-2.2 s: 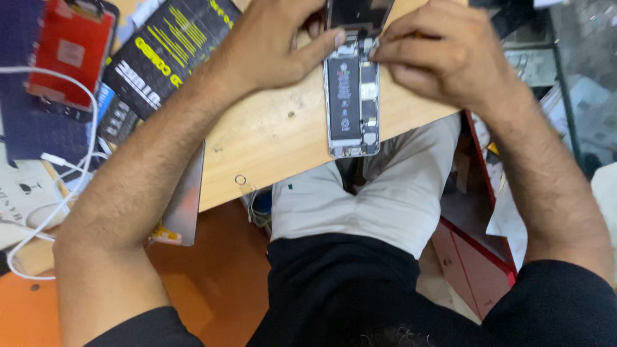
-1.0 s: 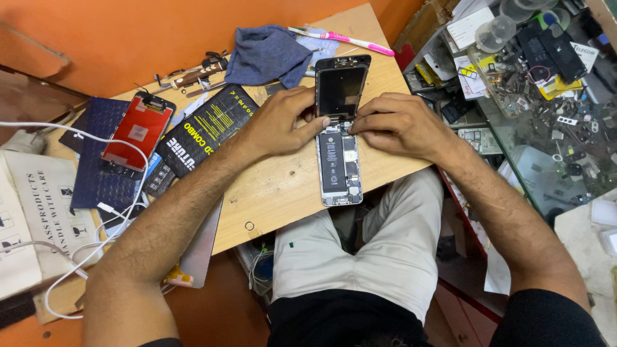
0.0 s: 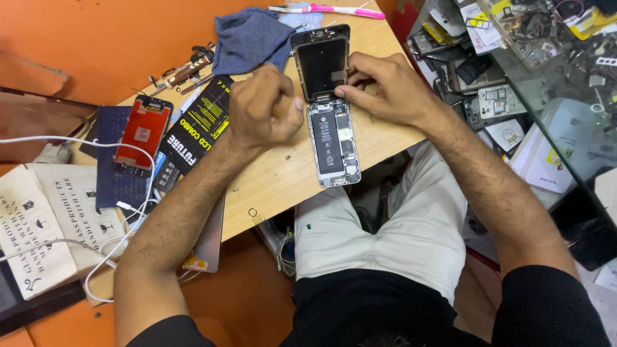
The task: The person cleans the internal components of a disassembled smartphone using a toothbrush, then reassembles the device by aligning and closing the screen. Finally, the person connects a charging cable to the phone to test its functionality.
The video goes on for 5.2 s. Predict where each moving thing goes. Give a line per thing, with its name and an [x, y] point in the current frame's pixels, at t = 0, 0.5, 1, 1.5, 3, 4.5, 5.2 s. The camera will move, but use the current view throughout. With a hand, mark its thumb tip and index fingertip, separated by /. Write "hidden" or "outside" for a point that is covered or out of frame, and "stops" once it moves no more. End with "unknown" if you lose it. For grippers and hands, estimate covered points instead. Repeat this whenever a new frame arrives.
smartphone with black screen: [332, 123] [335, 127] [336, 130] [333, 129] [322, 123] [326, 113] [332, 98]
left hand: [304, 100]/[298, 90] [319, 128]/[340, 107] [320, 132]/[341, 112] [320, 130]/[338, 108] [307, 99]/[303, 84] [303, 93]/[296, 84] [307, 111]/[304, 86]
right hand: [338, 93]/[347, 82] [340, 91]/[346, 78] [341, 92]/[347, 81] [338, 91]/[345, 77] [338, 180]/[339, 137] [351, 153]/[344, 124] [336, 122]/[344, 93]

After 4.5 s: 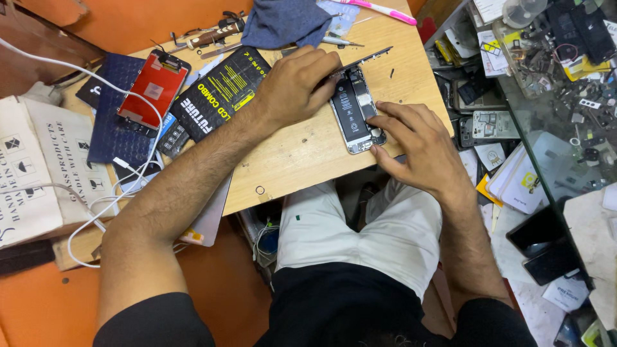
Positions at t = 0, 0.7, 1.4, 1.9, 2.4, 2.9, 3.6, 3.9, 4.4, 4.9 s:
smartphone with black screen: [357, 106] [367, 92] [366, 92] [366, 92] [386, 103] [383, 106] [379, 104] [381, 104] [376, 99] [360, 83]
left hand: [336, 81]/[331, 69] [334, 101]/[337, 74] [326, 90]/[333, 83] [323, 73]/[326, 70] [360, 120]/[381, 53] [361, 127]/[386, 59] [357, 125]/[385, 54] [359, 125]/[387, 58] [357, 120]/[383, 54] [339, 92]/[360, 32]
right hand: [375, 151]/[374, 120] [369, 117]/[385, 89] [368, 120]/[375, 81] [369, 121]/[373, 82] [385, 140]/[403, 101] [377, 145]/[395, 105] [373, 144]/[389, 105] [371, 147]/[390, 105] [368, 142]/[386, 101] [354, 124]/[369, 80]

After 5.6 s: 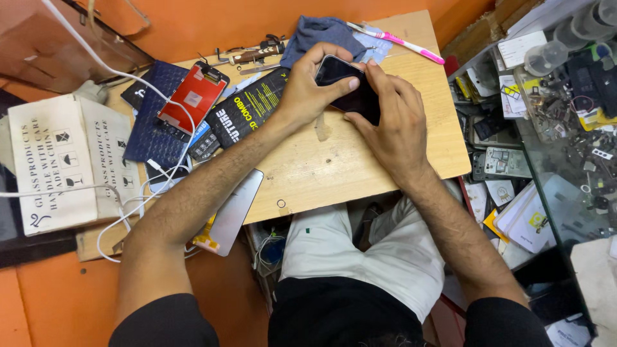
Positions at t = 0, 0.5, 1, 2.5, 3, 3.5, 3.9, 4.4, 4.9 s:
smartphone with black screen: [351, 89] [369, 95] [373, 94] [384, 106] [374, 85] [380, 89] [382, 104] [390, 105] [383, 104]
left hand: [356, 83]/[348, 58] [363, 94]/[361, 77] [364, 99]/[363, 89] [377, 113]/[378, 101] [357, 73]/[362, 50] [366, 85]/[370, 55] [373, 97]/[374, 65] [374, 102]/[375, 87] [373, 86]/[373, 80]
right hand: [346, 118]/[370, 62] [387, 95]/[395, 83] [388, 101]/[396, 92] [397, 110]/[403, 100] [369, 125]/[379, 104] [391, 116]/[395, 98] [389, 120]/[402, 103] [423, 134]/[425, 118] [410, 125]/[421, 99]

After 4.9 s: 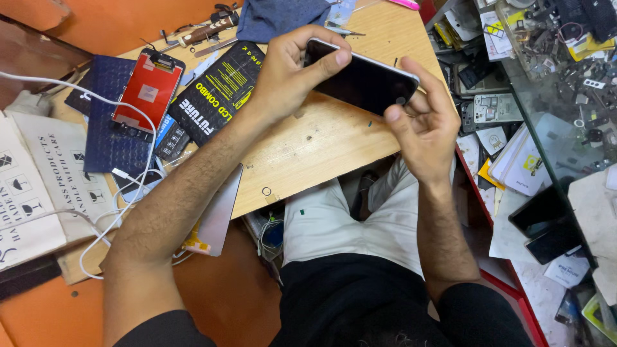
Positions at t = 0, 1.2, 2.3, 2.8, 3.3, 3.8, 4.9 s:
smartphone with black screen: [361, 79] [345, 94] [384, 83] [387, 83] [387, 84] [386, 84] [381, 76]
left hand: [347, 58]/[346, 51] [278, 10]/[299, 11] [329, 77]/[316, 67] [320, 51]/[312, 44] [321, 60]/[306, 66] [322, 62]/[305, 70] [328, 71]/[312, 67]
right hand: [393, 100]/[403, 66] [380, 64]/[325, 71] [420, 64]/[374, 56] [424, 65]/[378, 52] [423, 65]/[379, 53] [423, 65]/[377, 53] [396, 83]/[376, 44]

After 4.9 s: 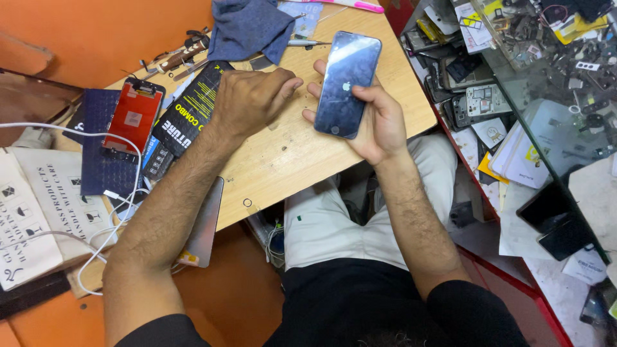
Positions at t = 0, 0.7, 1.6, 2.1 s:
smartphone with black screen: [347, 85] [346, 84] [322, 92] [340, 87]
left hand: [299, 86]/[286, 84] [269, 14]/[258, 38] [295, 185]/[262, 147] [294, 170]/[274, 159]
right hand: [360, 90]/[339, 57] [350, 94]/[353, 56] [319, 123]/[328, 72] [339, 117]/[348, 65]

